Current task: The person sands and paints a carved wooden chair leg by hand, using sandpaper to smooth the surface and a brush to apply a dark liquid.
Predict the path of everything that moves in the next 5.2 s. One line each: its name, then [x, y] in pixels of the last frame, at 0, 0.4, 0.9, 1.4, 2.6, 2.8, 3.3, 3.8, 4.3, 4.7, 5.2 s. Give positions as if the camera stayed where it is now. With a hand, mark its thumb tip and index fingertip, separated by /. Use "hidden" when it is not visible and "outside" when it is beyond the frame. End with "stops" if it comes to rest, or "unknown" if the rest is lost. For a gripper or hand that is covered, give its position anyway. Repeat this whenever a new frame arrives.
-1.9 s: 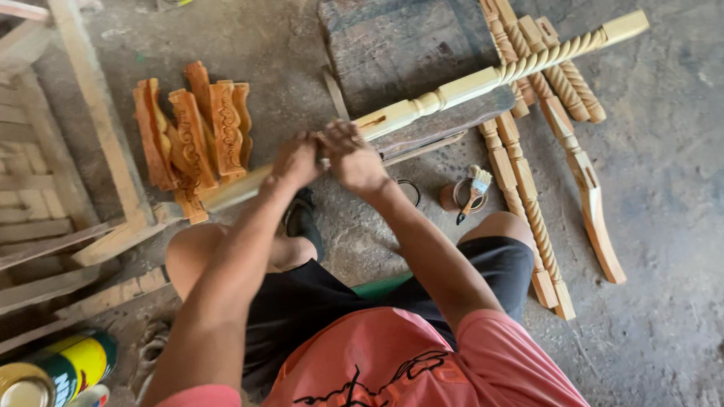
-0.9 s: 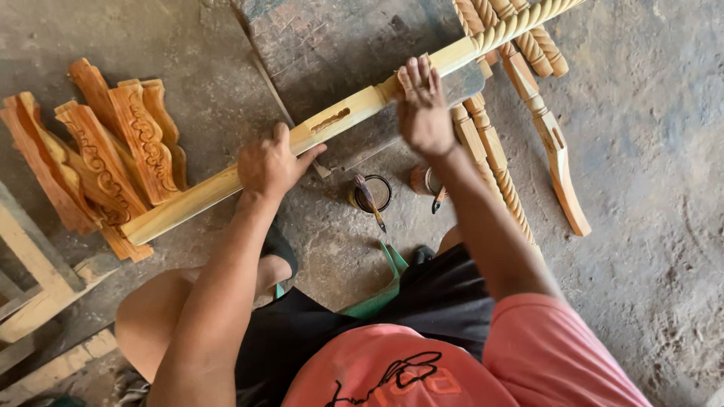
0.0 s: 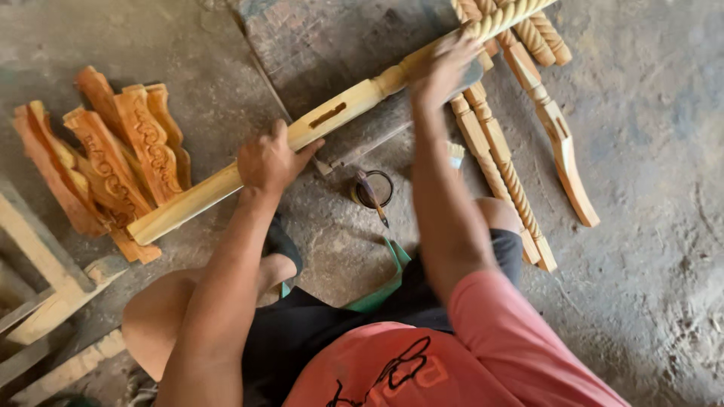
pale carved wooden chair leg: [382, 85] [376, 83] [368, 64] [395, 72] [352, 138] [339, 157] [353, 138] [364, 123] [376, 118] [379, 111] [391, 109]
piece of sandpaper: [455, 45] [427, 36] [393, 167] [390, 156] [322, 157] [370, 113] [377, 96] [347, 145] [334, 148] [347, 131] [457, 44]
left hand: [325, 144]/[286, 139] [320, 142]/[280, 136] [221, 193]/[169, 129] [287, 209]/[259, 195] [297, 181]/[301, 205] [320, 203]/[306, 204] [319, 206]/[300, 194] [308, 202]/[283, 179] [313, 210]/[291, 189] [308, 209]/[284, 186] [300, 208]/[282, 184]
right hand: [452, 48]/[474, 45] [405, 44]/[413, 23] [394, 179]/[388, 157] [387, 166]/[386, 144] [335, 175]/[332, 157] [363, 135]/[363, 115] [373, 109]/[372, 90] [361, 149]/[355, 129] [369, 130]/[373, 112] [357, 149]/[352, 123] [431, 72]/[428, 46]

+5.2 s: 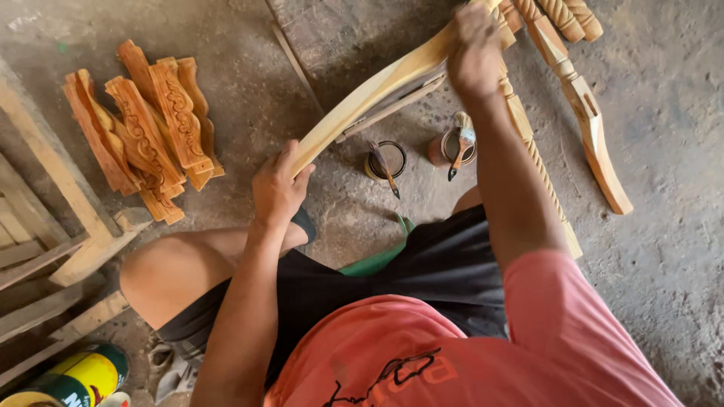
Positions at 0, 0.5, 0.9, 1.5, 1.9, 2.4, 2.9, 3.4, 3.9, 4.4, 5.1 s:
pale carved wooden chair leg: [402, 71] [385, 80] [396, 74] [382, 105] [370, 104] [354, 124] [381, 135] [466, 78] [372, 104] [230, 103] [308, 102]
piece of sandpaper: [473, 14] [437, 63] [406, 106] [399, 117] [378, 125] [401, 108] [365, 132] [487, 58] [524, 138] [411, 41] [354, 58]
left hand: [310, 165]/[294, 139] [319, 171]/[302, 149] [332, 181]/[312, 160] [335, 212]/[322, 193] [305, 217]/[291, 186] [317, 215]/[305, 196] [357, 247]/[355, 223] [389, 238]/[377, 189] [104, 89]/[128, 47] [108, 158]/[102, 157] [229, 175]/[203, 154]
right hand: [445, 41]/[444, 15] [437, 43]/[432, 18] [404, 129]/[400, 103] [391, 127]/[389, 133] [375, 131]/[376, 144] [397, 124]/[391, 123] [396, 114]/[373, 125] [443, 95]/[454, 79] [523, 137]/[545, 121] [399, 58]/[404, 18] [335, 99]/[326, 70]

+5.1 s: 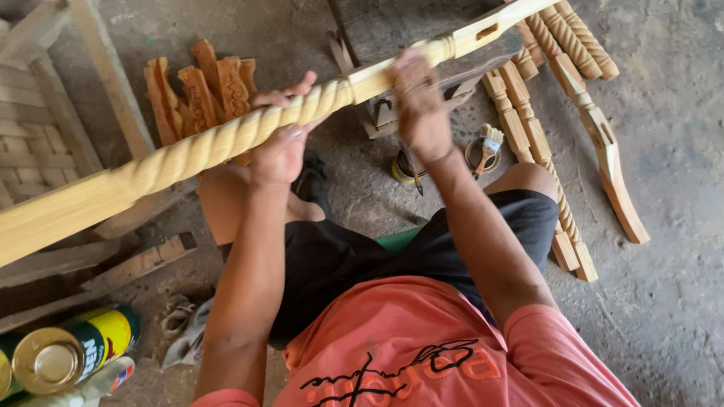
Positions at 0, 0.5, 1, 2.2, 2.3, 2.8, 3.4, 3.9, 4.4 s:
pale carved wooden chair leg: [379, 77] [360, 96] [326, 117] [353, 112] [357, 109] [346, 93] [347, 92] [348, 92] [343, 88]
piece of sandpaper: [412, 59] [406, 67] [358, 85] [404, 89] [436, 81] [381, 94] [400, 80] [395, 90] [395, 99]
left hand: [302, 131]/[287, 108] [326, 136]/[315, 109] [326, 138]/[315, 102] [325, 153]/[316, 122] [320, 146]/[309, 114] [302, 122]/[287, 97] [302, 123]/[287, 98] [300, 122]/[285, 98] [285, 119]/[273, 98]
right hand: [389, 92]/[387, 65] [400, 85]/[402, 57] [359, 125]/[343, 102] [400, 126]/[390, 103] [414, 112]/[403, 92] [375, 123]/[366, 97] [385, 114]/[379, 84] [403, 102]/[403, 71] [427, 79]/[404, 83]

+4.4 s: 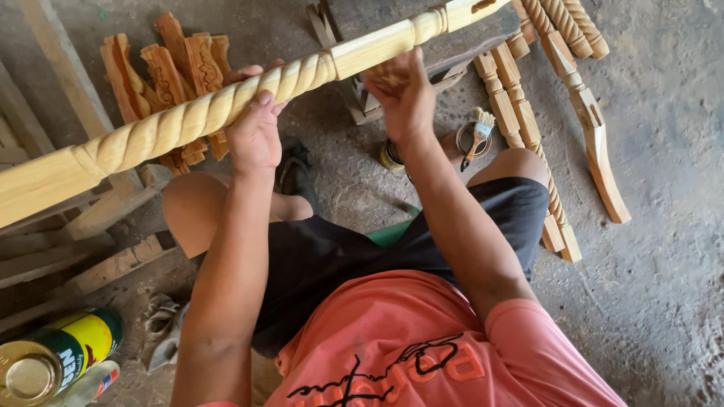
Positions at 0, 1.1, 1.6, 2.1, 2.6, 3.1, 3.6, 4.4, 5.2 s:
pale carved wooden chair leg: [334, 63] [539, 58] [516, 39] [482, 45] [494, 102] [493, 84] [343, 35] [237, 87] [364, 47]
piece of sandpaper: [387, 77] [577, 127] [564, 211] [564, 91] [492, 87] [436, 75] [424, 69] [452, 94] [426, 120]
left hand: [270, 97]/[256, 72] [356, 4]/outside outside [408, 18]/[392, 14] [399, 55]/[400, 36] [308, 22]/[314, 25] [157, 94]/[160, 102] [338, 67]/[330, 61] [383, 140]/[407, 119]
right hand: [422, 56]/[396, 59] [610, 112]/[595, 125] [595, 203]/[585, 201] [594, 86]/[584, 79] [520, 81]/[503, 71] [466, 62]/[453, 53] [440, 50]/[430, 63] [453, 93]/[456, 93] [429, 135]/[434, 133]

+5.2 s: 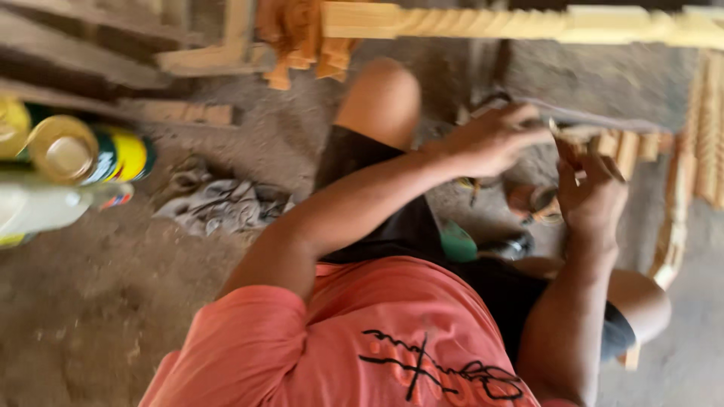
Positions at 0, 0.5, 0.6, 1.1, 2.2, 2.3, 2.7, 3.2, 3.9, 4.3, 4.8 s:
piece of sandpaper: [568, 147] [560, 128] [582, 133] [566, 140] hidden hidden [606, 260] [566, 232] stops
small dark-bristled paintbrush: [485, 175] [485, 175] [485, 175] [485, 175] [495, 165] [486, 166] [471, 160] [606, 176] [609, 169] [610, 165] [536, 166]
left hand: [518, 142]/[560, 134] [530, 141]/[520, 140] [523, 137]/[528, 130] [537, 159]/[537, 149] [497, 193]/[483, 190] [487, 197]/[469, 194] [480, 188]/[463, 191] [604, 212]/[588, 212] [579, 162]/[574, 162] [543, 150]/[536, 141] [497, 177]/[494, 165]
right hand: [565, 162]/[571, 163] [567, 167]/[567, 162] [576, 171]/[579, 163] [548, 174]/[553, 168] [619, 305]/[614, 303] [615, 294]/[610, 293] [626, 267]/[624, 266] [705, 259]/[706, 252] [627, 206]/[629, 205] [649, 195]/[653, 193] [547, 182]/[547, 178]

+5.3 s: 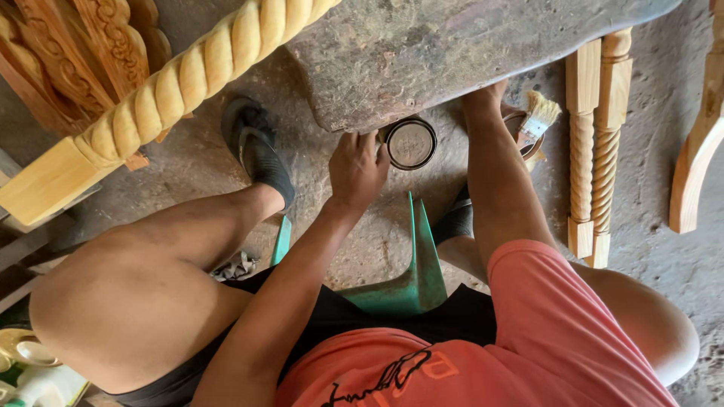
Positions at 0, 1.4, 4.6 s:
small dark-bristled paintbrush: hidden [622, 151] [428, 219]
round metal can lid: [411, 145] [419, 138] [434, 126]
small yellow can of dark stain: [405, 146] [418, 144] [397, 182]
left hand: [385, 147]/[374, 132] [411, 166]/[418, 108] unknown
right hand: [463, 61]/[473, 44] [630, 168]/[644, 158] [445, 233]/[429, 222]

